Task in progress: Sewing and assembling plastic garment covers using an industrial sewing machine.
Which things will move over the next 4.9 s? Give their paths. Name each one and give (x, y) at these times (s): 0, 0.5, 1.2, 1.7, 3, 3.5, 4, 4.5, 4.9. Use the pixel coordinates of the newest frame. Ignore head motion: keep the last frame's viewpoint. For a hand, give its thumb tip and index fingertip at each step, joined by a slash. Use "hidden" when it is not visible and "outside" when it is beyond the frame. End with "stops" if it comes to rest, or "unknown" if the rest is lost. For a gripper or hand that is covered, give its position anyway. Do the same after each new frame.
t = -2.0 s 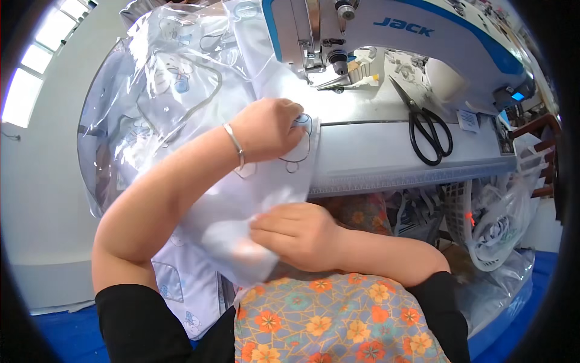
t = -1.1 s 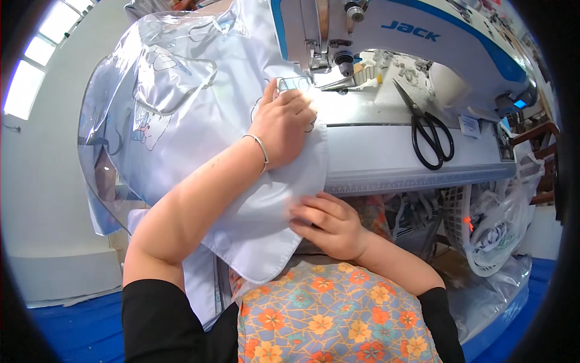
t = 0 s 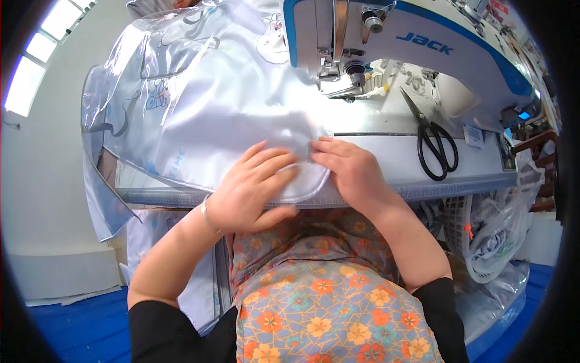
pale blue cartoon-print cover with clear plastic panels: (213, 104) (204, 89) (197, 100) (210, 128) (165, 165) (191, 214) (194, 175) (189, 158) (223, 142)
left hand: (278, 198)/(292, 170) (181, 167)/(191, 151) (205, 191)/(221, 165) (306, 228)/(313, 204) (182, 140)/(178, 133) (221, 176)/(227, 166) (321, 152)/(323, 123) (315, 134)/(313, 123) (305, 122)/(310, 106)
right hand: (333, 165)/(316, 154) (337, 145)/(317, 130) (321, 134)/(315, 112) (335, 139)/(324, 119) (219, 203)/(194, 194) (305, 274)/(290, 273) (318, 241)/(313, 245) (319, 196)/(312, 197) (344, 223)/(337, 215)

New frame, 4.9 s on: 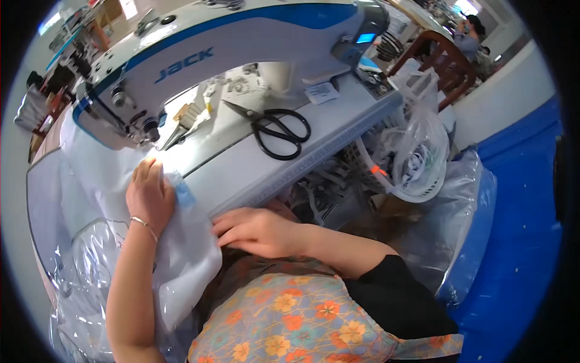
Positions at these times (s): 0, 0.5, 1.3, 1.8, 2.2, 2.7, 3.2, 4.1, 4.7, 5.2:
pale blue cartoon-print cover with clear plastic panels: (109, 236) (106, 240) (104, 240) (105, 234) (104, 237) (93, 224) stops
short grey strap: hidden hidden hidden hidden (369, 74) (210, 212) (243, 222) (355, 69) (341, 83) (341, 83)
left hand: (163, 181)/(160, 164) (157, 179)/(155, 160) (156, 179)/(154, 162) (153, 182)/(153, 162) (165, 192)/(174, 171) (208, 199)/(214, 200) (226, 220)/(235, 216) (144, 238)/(149, 230) (310, 186)/(317, 181) (320, 189)/(317, 187)
right hand: (233, 246)/(221, 244) (374, 135)/(375, 133) (381, 100)/(381, 98) (356, 66)/(359, 62) (372, 71)/(369, 68) (243, 210)/(234, 187) (239, 231)/(241, 224) (352, 70)/(350, 62) (405, 94)/(402, 93) (385, 122)/(385, 120)

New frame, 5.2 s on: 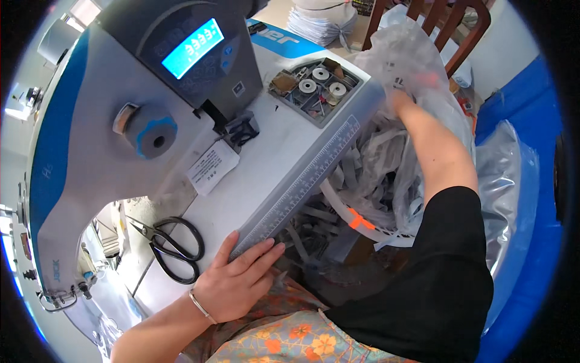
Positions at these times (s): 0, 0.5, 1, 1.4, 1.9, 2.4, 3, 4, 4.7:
bunch of grey straps with black buckles: (399, 84) (404, 78) (380, 46) (265, 97) (260, 125) (266, 123) stops
translucent plastic bag of straps: (417, 104) (425, 116) (427, 137) stops
left hand: (259, 285)/(258, 281) (260, 276)/(263, 266) (263, 267)/(264, 259) (266, 262)/(271, 253) (268, 262)/(275, 252) (266, 267)/(271, 259) (259, 269)/(262, 261) (258, 267)/(260, 261) (263, 263)/(269, 253)
right hand: (383, 103)/(383, 99) (410, 77)/(408, 69) (382, 42)/(377, 28) (293, 81)/(288, 69) (297, 84)/(301, 64) (377, 60)/(374, 52) (355, 174)/(355, 169) (385, 109)/(386, 110) (307, 42)/(304, 35)

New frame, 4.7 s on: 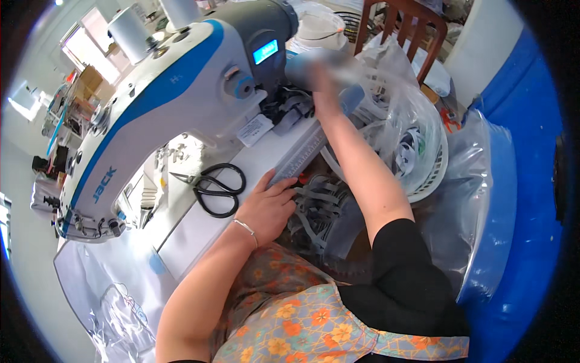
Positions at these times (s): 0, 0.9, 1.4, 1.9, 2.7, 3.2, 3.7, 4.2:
pale blue cartoon-print cover with clear plastic panels: (113, 299) (113, 299) (113, 299) (113, 299) (126, 319) (126, 315) (124, 312) (142, 337)
grey strap with black buckle: hidden (163, 310) (162, 322) (149, 280) (136, 240) (135, 241) (124, 241) (114, 254)
left hand: (284, 215)/(289, 207) (178, 293)/(196, 289) (172, 300)/(194, 300) (156, 268)/(166, 271) (155, 243)/(153, 235) (153, 240)/(153, 236) (154, 237)/(154, 236) outside/(97, 353)
right hand: (313, 60)/(310, 57) (190, 286)/(185, 278) (167, 283)/(170, 281) (164, 253)/(166, 251) (154, 218)/(166, 212) (159, 226)/(157, 224) (151, 204)/(151, 197) (203, 318)/(194, 310)

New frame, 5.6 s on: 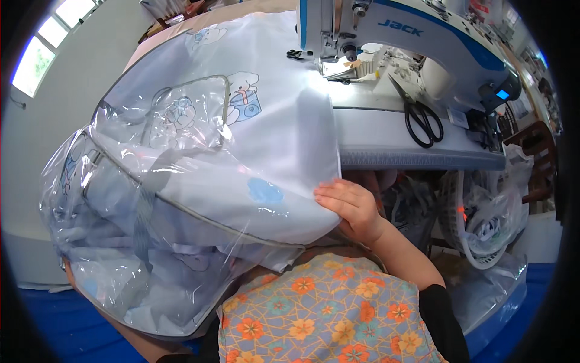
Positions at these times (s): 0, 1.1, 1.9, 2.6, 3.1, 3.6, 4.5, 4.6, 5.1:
pale blue cartoon-print cover with clear plastic panels: (199, 168) (204, 134) (201, 134) (212, 120) (218, 104) (222, 93) (212, 96) (211, 92) (216, 81)
left hand: (68, 247)/(76, 237) (48, 173)/(57, 163) (35, 135)/(43, 124) (63, 67)/(64, 69) (310, 96)/(311, 93) (312, 96)/(312, 89) (254, 133)/(270, 119) (261, 135)/(278, 124) (271, 117)/(279, 110)
right hand: (331, 210)/(320, 198) (336, 111)/(317, 99) (333, 134)/(327, 124) (334, 107)/(325, 99) (335, 103)/(326, 97) (338, 100)/(328, 94) (333, 107)/(323, 97) stops

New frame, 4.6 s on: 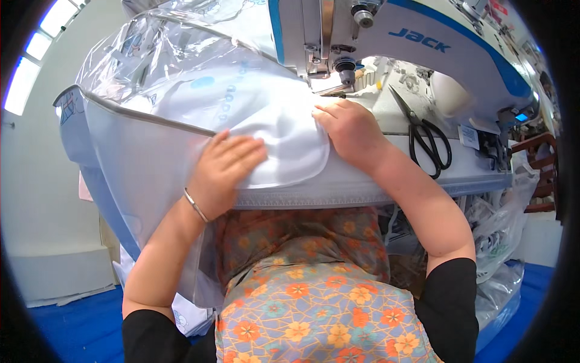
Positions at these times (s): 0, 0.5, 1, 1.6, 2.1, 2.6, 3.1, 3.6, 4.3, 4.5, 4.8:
pale blue cartoon-print cover with clear plastic panels: (186, 118) (190, 103) (181, 115) (184, 122) (179, 146) (186, 161) (177, 168) (179, 161) (175, 149) (183, 150) (185, 154)
left hand: (242, 167)/(260, 154) (252, 144)/(262, 134) (262, 133)/(266, 122) (307, 136)/(305, 132) (266, 58)/(264, 51) (153, 125)/(138, 114) (302, 135)/(304, 108) (296, 114)/(300, 97) (276, 78)/(261, 56) (267, 70)/(249, 50) (259, 85)/(250, 64)
right hand: (326, 125)/(315, 114) (329, 126)/(317, 118) (319, 125)/(307, 112) (324, 130)/(310, 107) (253, 217)/(237, 203) (294, 267)/(280, 262) (305, 258)/(293, 252) (321, 225)/(312, 226) (331, 228)/(313, 230) (335, 233)/(318, 231) (319, 233)/(306, 232)

